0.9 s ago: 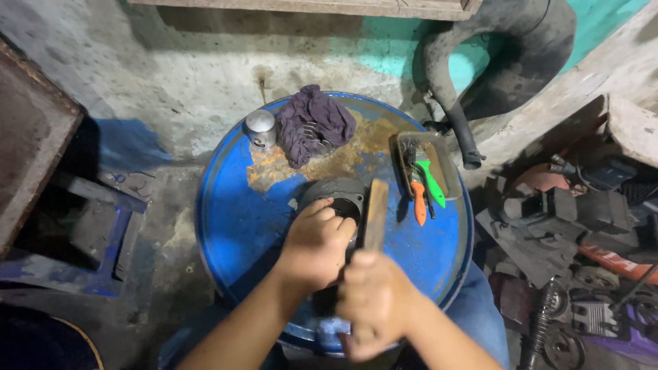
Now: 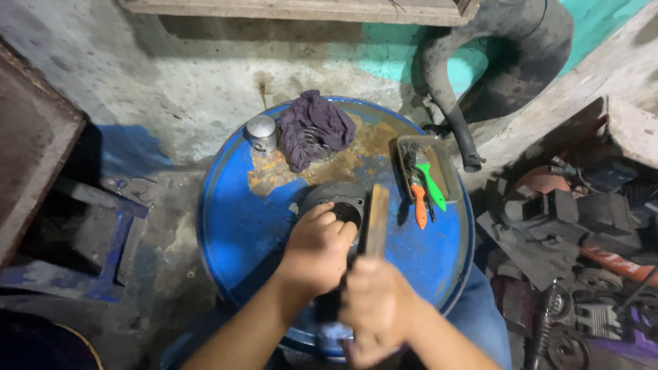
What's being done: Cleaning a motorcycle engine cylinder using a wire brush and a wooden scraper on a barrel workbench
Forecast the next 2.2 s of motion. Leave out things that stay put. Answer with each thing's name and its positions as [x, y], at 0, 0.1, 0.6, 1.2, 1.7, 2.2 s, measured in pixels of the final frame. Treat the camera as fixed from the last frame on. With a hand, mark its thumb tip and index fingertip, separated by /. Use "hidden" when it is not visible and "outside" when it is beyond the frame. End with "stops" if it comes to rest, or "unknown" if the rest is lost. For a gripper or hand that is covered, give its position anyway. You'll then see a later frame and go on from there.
flat wooden scraper stick: [372, 264] [374, 239] [375, 242] [375, 261] [379, 261] [401, 210]
left hand: [348, 251]/[344, 246] [350, 254]/[345, 247] [350, 251]/[344, 249] [348, 255]/[344, 248] [356, 257]/[345, 247] [372, 255]/[346, 242]
right hand: [340, 341]/[354, 326] [338, 310]/[350, 297] [338, 314]/[352, 300] [346, 334]/[354, 321] [343, 334]/[366, 323] [425, 258]/[413, 254]

